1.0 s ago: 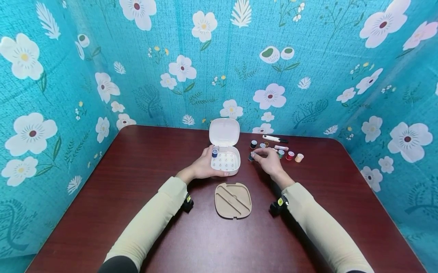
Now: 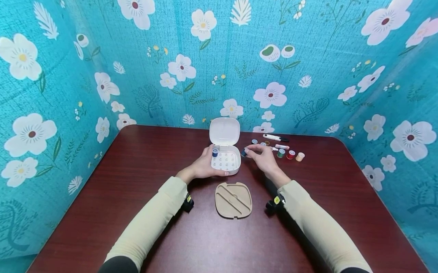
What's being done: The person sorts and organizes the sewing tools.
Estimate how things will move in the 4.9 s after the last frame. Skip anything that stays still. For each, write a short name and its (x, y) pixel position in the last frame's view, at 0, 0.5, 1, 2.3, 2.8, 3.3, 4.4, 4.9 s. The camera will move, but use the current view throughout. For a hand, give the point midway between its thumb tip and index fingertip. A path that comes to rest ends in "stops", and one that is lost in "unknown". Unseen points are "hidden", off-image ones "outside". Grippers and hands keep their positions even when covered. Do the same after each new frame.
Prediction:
dark teal thread spool: (244, 152) (243, 152) (239, 150) (231, 151) (228, 151) (225, 153) (222, 152) (221, 152)
right hand: (250, 149) (248, 148) (245, 147) (235, 148) (232, 149) (229, 150) (225, 150) (224, 150)

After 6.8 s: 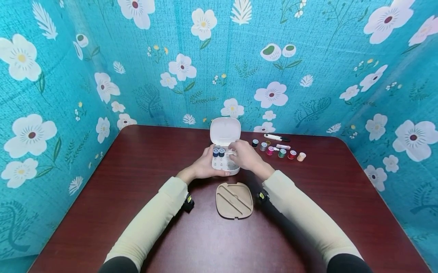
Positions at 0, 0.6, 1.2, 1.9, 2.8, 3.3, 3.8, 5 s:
right hand: (233, 153) (238, 154) (241, 154) (247, 157) (268, 151) (274, 149) (273, 150) (269, 149)

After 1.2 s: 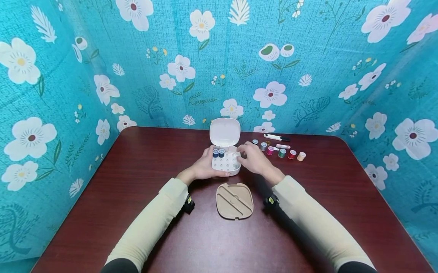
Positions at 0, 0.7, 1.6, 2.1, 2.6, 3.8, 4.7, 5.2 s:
pink thread spool: (270, 151) (270, 151) (270, 151) (270, 151) (270, 151) (264, 153) (259, 155) (256, 155)
right hand: (241, 155) (247, 157) (268, 151) (274, 148) (272, 150) (269, 149) (265, 151) (262, 150)

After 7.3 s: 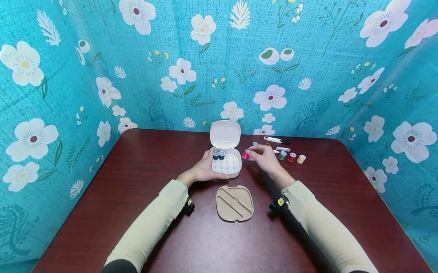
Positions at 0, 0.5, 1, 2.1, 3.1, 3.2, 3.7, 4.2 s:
pink thread spool: (246, 155) (244, 153) (239, 154) (233, 154) (229, 154) stops
right hand: (251, 150) (248, 150) (243, 150) (235, 151) (233, 152) stops

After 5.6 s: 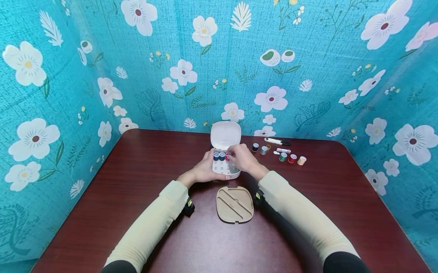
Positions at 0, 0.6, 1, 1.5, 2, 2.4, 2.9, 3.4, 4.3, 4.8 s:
right hand: (230, 155) (229, 156) (230, 156) (234, 157) (240, 157) (244, 158) (258, 153) (267, 148) stops

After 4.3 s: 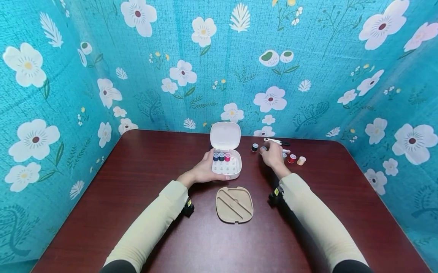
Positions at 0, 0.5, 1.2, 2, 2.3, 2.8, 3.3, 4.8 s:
gray thread spool: (264, 150) (261, 152) (254, 154) (246, 153) (243, 153) (237, 153) (234, 156) (232, 157)
right hand: (267, 145) (265, 148) (260, 150) (251, 149) (248, 149) (242, 149) (237, 152) (235, 156)

